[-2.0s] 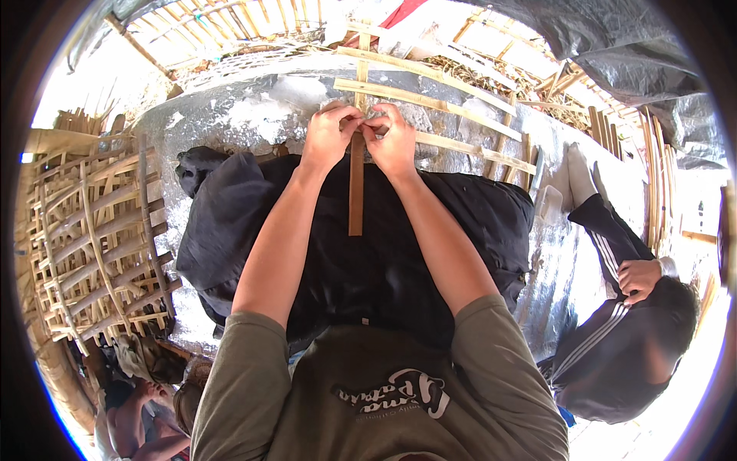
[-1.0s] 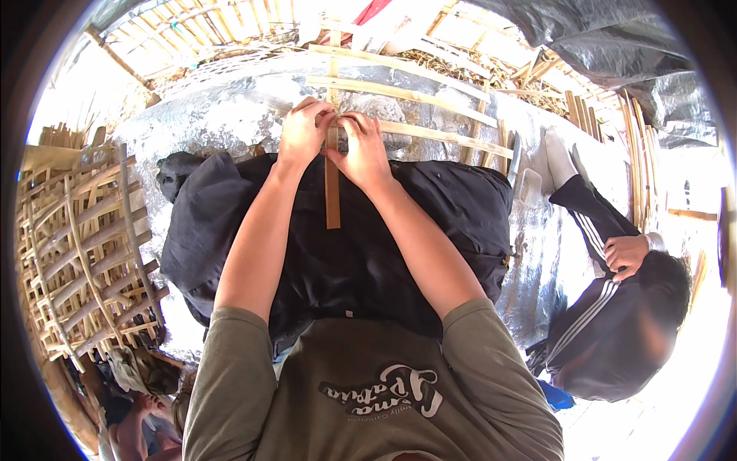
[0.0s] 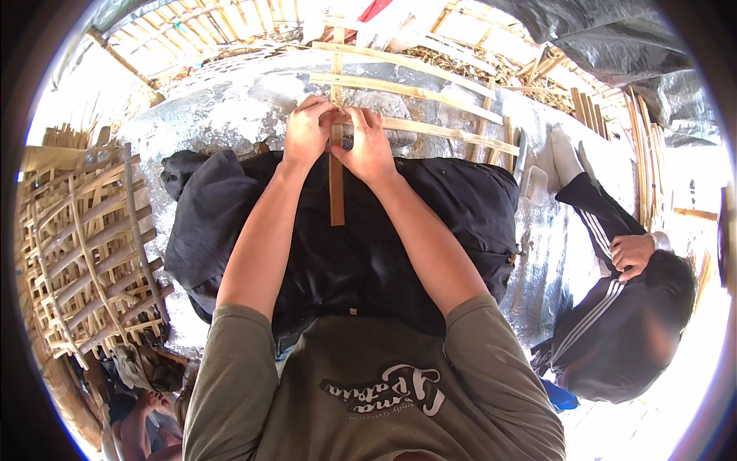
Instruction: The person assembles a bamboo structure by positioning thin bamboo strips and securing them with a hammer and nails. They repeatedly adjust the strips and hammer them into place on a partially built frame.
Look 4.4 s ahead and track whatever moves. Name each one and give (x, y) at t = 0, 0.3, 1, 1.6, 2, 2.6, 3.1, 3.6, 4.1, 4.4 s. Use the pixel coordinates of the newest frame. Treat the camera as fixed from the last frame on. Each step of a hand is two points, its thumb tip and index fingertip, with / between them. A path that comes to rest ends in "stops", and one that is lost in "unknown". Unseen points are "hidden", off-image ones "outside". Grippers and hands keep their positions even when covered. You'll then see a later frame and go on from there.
hammer with wooden handle: hidden hidden hidden (511, 266) (521, 260) (578, 210) (389, 161) (376, 157) (376, 164) (381, 150)
right hand: (331, 150)/(345, 109) (334, 148)/(346, 106) (519, 93)/(528, 77) (505, 277)/(510, 278) (515, 269)/(519, 273) (578, 203)/(576, 195) (381, 169)/(380, 161) (369, 162)/(377, 144) (368, 159)/(361, 158) (374, 157)/(382, 136)

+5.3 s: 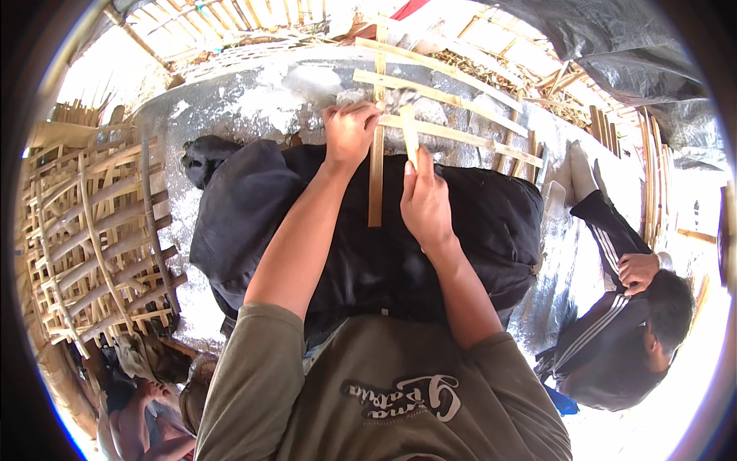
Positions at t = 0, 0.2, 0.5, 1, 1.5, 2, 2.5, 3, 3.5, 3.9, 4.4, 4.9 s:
hammer with wooden handle: (413, 156) (409, 157) (406, 159) (421, 157) (418, 154) (429, 159) (453, 154) (433, 150) (426, 150) stops
left hand: (377, 116)/(376, 114) (377, 117)/(376, 115) (377, 117)/(377, 114) (378, 117)/(378, 114) (379, 118)/(378, 116) (378, 118)/(376, 115) (381, 120)/(377, 115) (383, 126)/(377, 112) (377, 130)/(353, 106) (375, 133)/(357, 150) (373, 118)/(383, 149) (360, 109)/(380, 148)
right hand: (408, 166)/(420, 146) (406, 169)/(418, 149) (403, 169)/(414, 148) (412, 166)/(423, 146) (408, 167)/(419, 147) (417, 145)/(419, 152) (447, 136)/(447, 137) (426, 141)/(433, 141) (419, 141)/(438, 128) stops

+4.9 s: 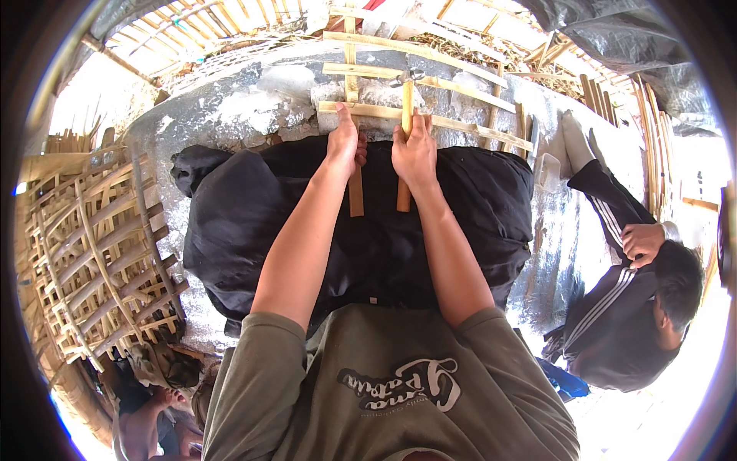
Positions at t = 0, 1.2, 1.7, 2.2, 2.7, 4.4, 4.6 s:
hammer with wooden handle: (407, 134) (407, 135) (406, 134) (408, 132) (420, 126) (408, 127) (408, 128)
left hand: (336, 101)/(360, 137) (333, 96)/(358, 137) (334, 97)/(353, 135) (338, 96)/(357, 134) (341, 97)/(360, 135) (338, 104)/(363, 141) (348, 114)/(357, 141)

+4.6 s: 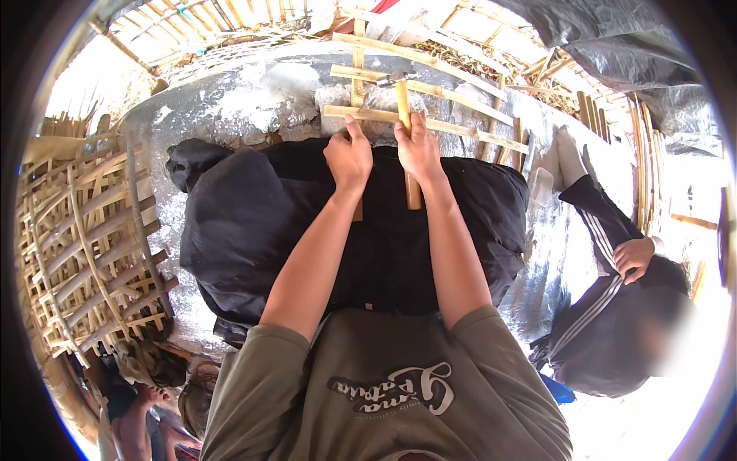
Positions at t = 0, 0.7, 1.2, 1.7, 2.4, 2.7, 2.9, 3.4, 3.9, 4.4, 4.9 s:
hammer with wooden handle: (408, 133) (402, 127) (403, 128) (404, 128) (407, 129) (406, 129) (414, 126) (404, 146) (402, 149) (400, 137) (379, 89)
left hand: (350, 114)/(357, 142) (381, 142)/(377, 107) (384, 147)/(373, 107) (386, 148)/(373, 107) (387, 146)/(377, 104) (387, 149)/(375, 107) (386, 149)/(375, 106) (388, 149)/(376, 106) (387, 149)/(376, 107) (389, 151)/(377, 108) (388, 155)/(375, 114)

